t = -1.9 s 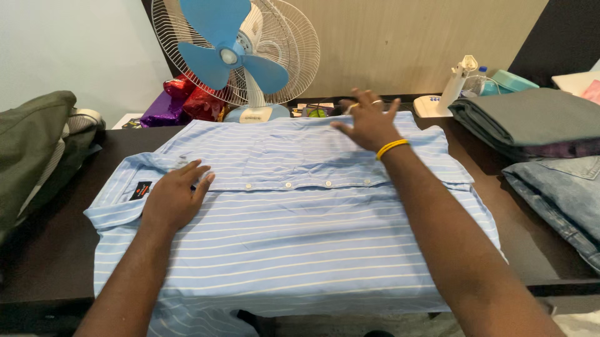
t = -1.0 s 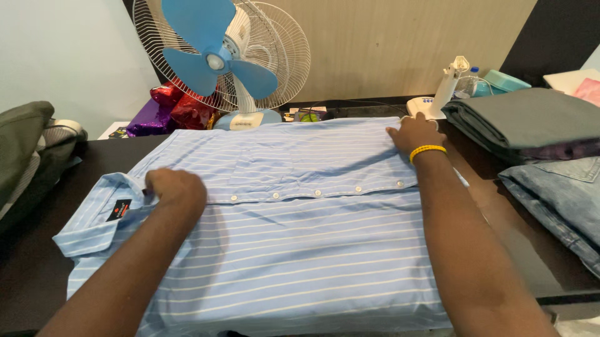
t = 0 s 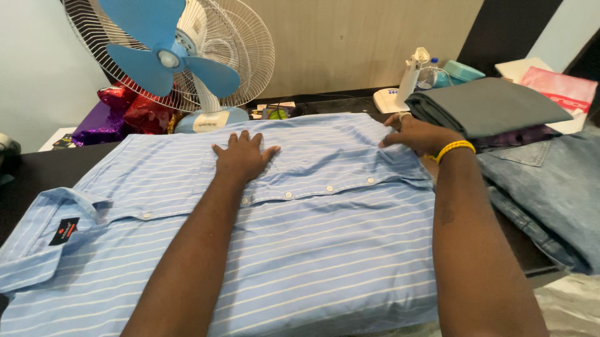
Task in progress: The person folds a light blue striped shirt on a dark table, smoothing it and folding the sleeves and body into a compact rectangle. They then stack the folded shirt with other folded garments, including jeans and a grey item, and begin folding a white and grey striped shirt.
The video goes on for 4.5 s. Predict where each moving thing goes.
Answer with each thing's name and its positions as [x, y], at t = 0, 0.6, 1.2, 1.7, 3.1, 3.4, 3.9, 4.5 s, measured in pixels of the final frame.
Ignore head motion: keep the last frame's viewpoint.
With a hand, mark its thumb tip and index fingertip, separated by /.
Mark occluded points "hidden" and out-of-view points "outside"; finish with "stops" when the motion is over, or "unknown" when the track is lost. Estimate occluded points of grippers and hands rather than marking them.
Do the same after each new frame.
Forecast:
light blue striped shirt: [251, 213] [259, 214] [262, 212] [260, 212] [265, 225] [256, 224] [254, 225] [251, 229]
left hand: [279, 148]/[260, 136] [267, 175]/[257, 174] [273, 236]/[269, 204] [229, 233]/[224, 204] [301, 264]/[305, 229] [238, 219]/[231, 208] [153, 233]/[142, 210] [95, 247]/[105, 245]
right hand: [382, 147]/[388, 129] [406, 184]/[415, 166] [417, 175]/[416, 159] [420, 176]/[429, 162] [453, 235]/[431, 221] [445, 226]/[442, 209] [328, 216]/[336, 184] [231, 251]/[223, 220]

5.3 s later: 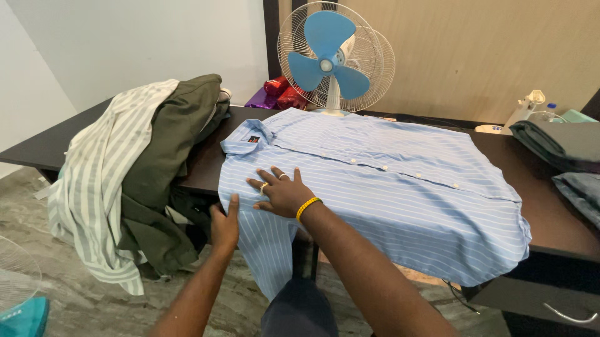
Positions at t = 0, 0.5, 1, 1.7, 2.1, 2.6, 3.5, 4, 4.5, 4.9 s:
light blue striped shirt: [354, 180] [356, 181] [354, 182] [354, 178] [361, 180] [365, 182] [360, 181] [362, 180] [360, 182] [370, 175]
left hand: [236, 197]/[229, 205] [236, 197]/[241, 208] [226, 182]/[235, 190] [236, 166]/[240, 165] [251, 169]/[251, 172] [253, 165]/[251, 174] [268, 161]/[256, 160] [256, 155]/[258, 154] [248, 163]/[246, 162] [268, 163]/[264, 164]
right hand: [253, 208]/[248, 180] [237, 245]/[250, 215] [252, 214]/[253, 191] [270, 215]/[276, 189] [344, 195]/[328, 178] [436, 153]/[427, 141] [407, 167]/[392, 158] [308, 200]/[299, 194] [398, 186]/[417, 170] [433, 174]/[440, 159]

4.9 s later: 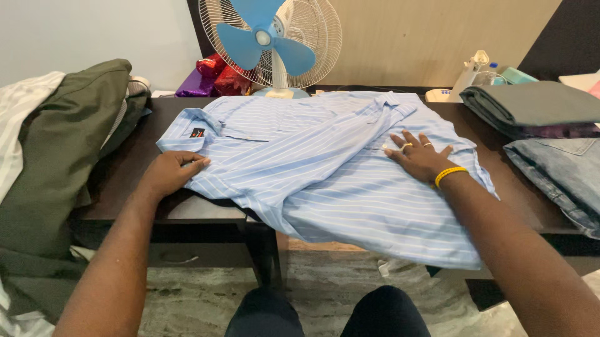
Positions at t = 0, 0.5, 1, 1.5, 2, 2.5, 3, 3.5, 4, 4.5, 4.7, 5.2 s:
light blue striped shirt: [323, 163] [322, 156] [324, 152] [324, 148] [329, 149] [330, 151] [329, 153] [329, 150] [325, 151] [314, 147] [317, 148] [321, 155]
left hand: [205, 165]/[202, 165] [216, 165]/[212, 161] [215, 158]/[210, 148] [343, 213]/[347, 186] [345, 209]/[339, 201] [351, 213]/[350, 203] [367, 215]/[369, 204] [319, 194]/[326, 190] [323, 165]/[311, 171] [223, 168]/[209, 148] [223, 170]/[208, 150] [256, 163]/[260, 142]
right hand: [387, 155]/[392, 137] [379, 144]/[394, 132] [433, 164]/[444, 147] [475, 203]/[479, 175] [468, 212]/[474, 200] [447, 219]/[455, 205] [439, 219]/[448, 202] [473, 212]/[463, 202] [405, 148]/[410, 140] [396, 162]/[412, 143] [399, 161]/[413, 144] [398, 148]/[410, 127]

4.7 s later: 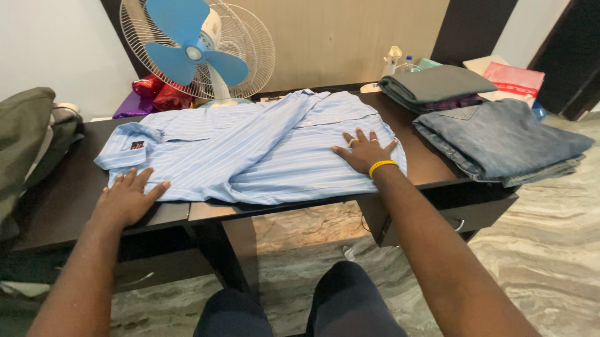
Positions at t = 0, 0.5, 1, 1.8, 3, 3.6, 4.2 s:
light blue striped shirt: [258, 150] [261, 155] [262, 158] [274, 162] [282, 166] [276, 163] [277, 167]
left hand: [168, 185]/[150, 168] [198, 172]/[199, 152] [237, 185]/[226, 154] [246, 207]/[219, 168] [215, 155]/[202, 142] [218, 175]/[199, 158] [217, 175]/[199, 156]
right hand: [332, 150]/[344, 133] [330, 139]/[338, 120] [301, 138]/[290, 131] [287, 133]/[298, 117] [305, 140]/[306, 124] [304, 140]/[302, 124] [300, 140]/[308, 120]

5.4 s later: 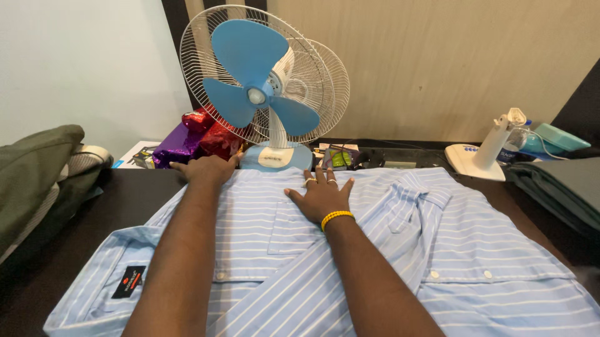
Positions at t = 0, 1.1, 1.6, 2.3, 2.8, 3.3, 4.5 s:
light blue striped shirt: [314, 271] [324, 270] [323, 273] [316, 276] [302, 274] [306, 279] [321, 296]
left hand: [238, 155]/[213, 164] [261, 166]/[268, 168] [261, 208]/[268, 207] [202, 184]/[211, 181] [222, 180]/[221, 178] [197, 185]/[195, 184] [195, 210]/[215, 181]
right hand: [287, 189]/[307, 170] [289, 182]/[302, 133] [283, 191]/[267, 175] [340, 185]/[344, 180] [389, 232]/[386, 219] [429, 295]/[429, 286] outside

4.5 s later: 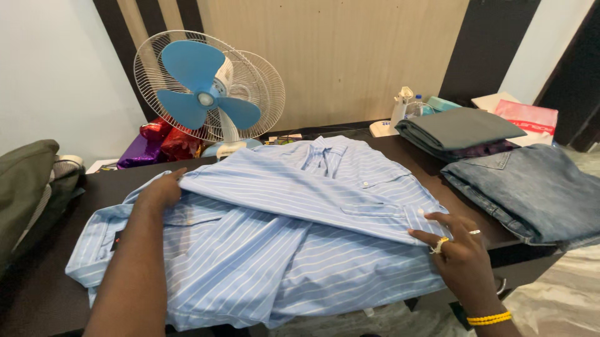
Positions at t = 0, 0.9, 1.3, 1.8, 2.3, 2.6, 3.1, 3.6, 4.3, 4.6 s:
light blue striped shirt: [277, 223] [273, 220] [279, 219] [273, 222] [272, 224] [269, 222] [274, 224] [283, 216] [292, 212] [290, 211]
left hand: [170, 190]/[184, 167] [163, 189]/[159, 176] [218, 192]/[228, 175] [200, 175]/[202, 171] [273, 180]/[263, 164] [264, 170]/[248, 155] [295, 163]/[281, 147] [292, 210]/[281, 186] [285, 199]/[279, 180] [226, 209]/[227, 191]
right hand: [435, 249]/[414, 232] [420, 243]/[412, 232] [318, 214]/[313, 182] [343, 222]/[346, 197] [313, 221]/[317, 194] [321, 220]/[328, 193] [329, 228]/[338, 198] [335, 232]/[344, 201] [331, 219]/[341, 194] [333, 217]/[342, 193]

